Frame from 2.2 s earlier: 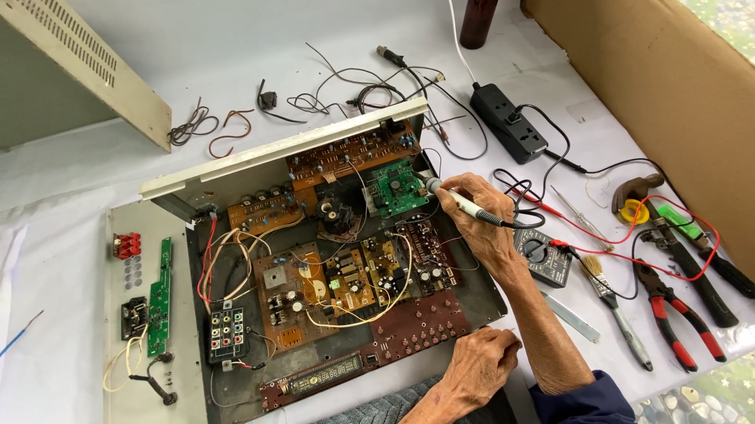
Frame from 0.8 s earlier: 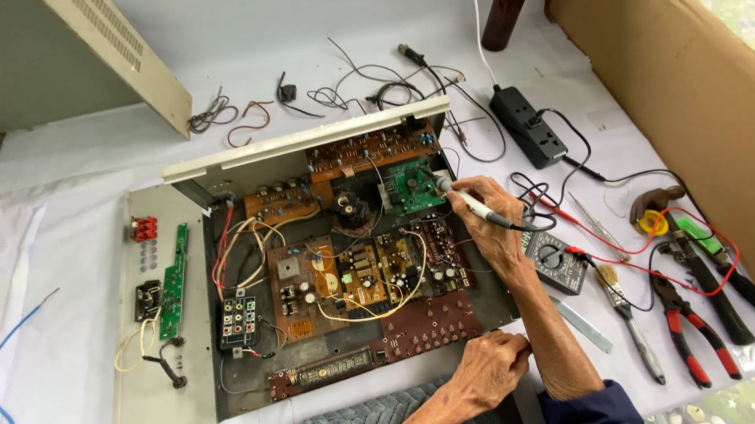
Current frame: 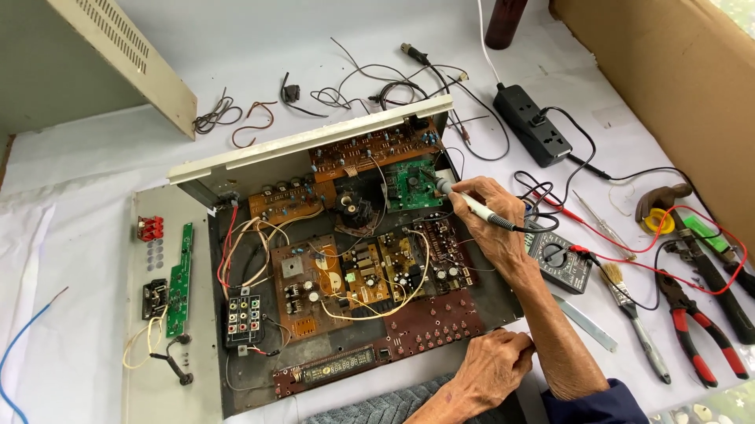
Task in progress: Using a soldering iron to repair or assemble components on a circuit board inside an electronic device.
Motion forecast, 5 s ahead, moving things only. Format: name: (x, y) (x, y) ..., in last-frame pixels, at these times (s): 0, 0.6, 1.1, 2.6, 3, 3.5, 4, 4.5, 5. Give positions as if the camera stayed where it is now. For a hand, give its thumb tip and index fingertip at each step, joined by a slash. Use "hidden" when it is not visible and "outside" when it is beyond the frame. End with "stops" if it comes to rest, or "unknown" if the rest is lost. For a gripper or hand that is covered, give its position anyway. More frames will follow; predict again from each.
right hand: (451, 196)/(453, 194) (457, 203)/(460, 208) (458, 202)/(462, 210) (460, 199)/(459, 202) (459, 198)/(458, 200) (456, 201)/(455, 205) (453, 203)/(451, 207) stops

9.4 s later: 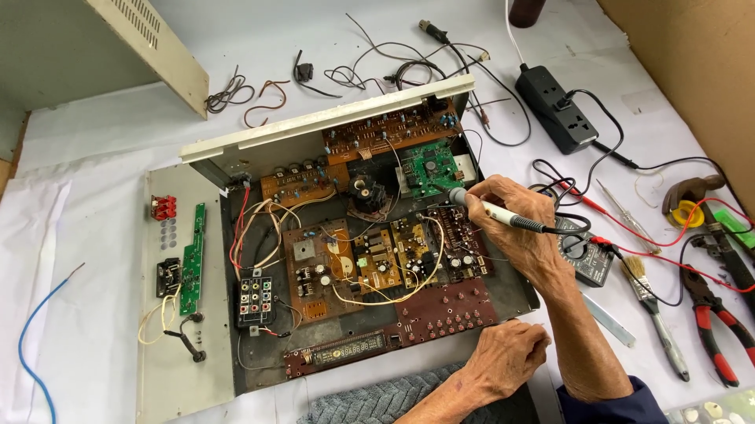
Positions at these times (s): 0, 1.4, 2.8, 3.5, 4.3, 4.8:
right hand: (472, 196)/(470, 203) (485, 188)/(487, 194) (466, 192)/(469, 192) stops

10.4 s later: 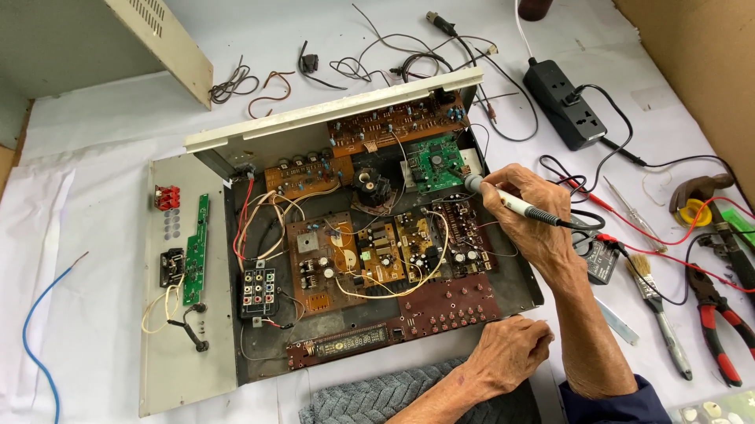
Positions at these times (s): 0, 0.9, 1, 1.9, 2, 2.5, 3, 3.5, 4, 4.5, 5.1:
white and grey soldering iron: (507, 199) (501, 199) (500, 198) (494, 203) (497, 201) (496, 200) stops
right hand: (486, 184)/(488, 188) (481, 184)/(480, 186) (479, 185)/(478, 186) (475, 193)/(474, 193) stops

